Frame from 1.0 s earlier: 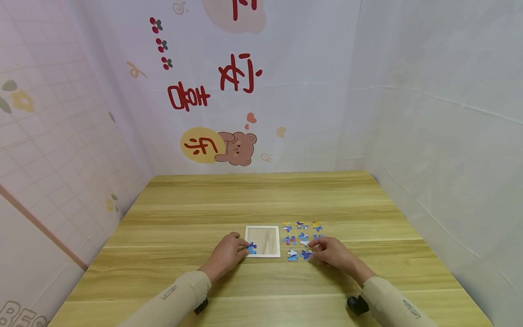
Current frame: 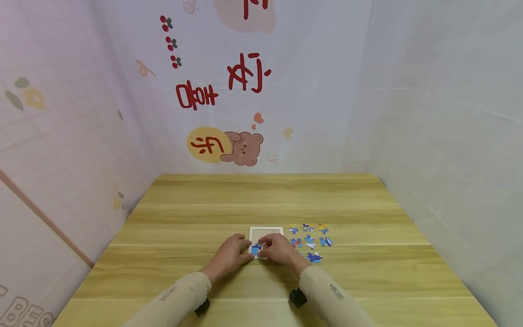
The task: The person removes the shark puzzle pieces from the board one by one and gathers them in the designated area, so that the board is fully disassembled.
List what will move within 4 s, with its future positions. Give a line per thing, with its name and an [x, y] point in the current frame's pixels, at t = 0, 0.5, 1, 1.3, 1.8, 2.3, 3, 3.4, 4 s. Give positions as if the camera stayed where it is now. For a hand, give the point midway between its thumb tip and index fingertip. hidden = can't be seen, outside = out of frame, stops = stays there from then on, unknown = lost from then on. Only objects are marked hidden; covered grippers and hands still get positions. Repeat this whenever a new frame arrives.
blue shark puzzle corner piece: [256, 250] [256, 250] [256, 250] [255, 250] [256, 247] [260, 243] [279, 240] [291, 242] [319, 246]
right hand: [257, 252] [256, 254] [256, 253] [255, 252] [256, 250] [260, 244] [281, 242] [293, 243] [322, 248]

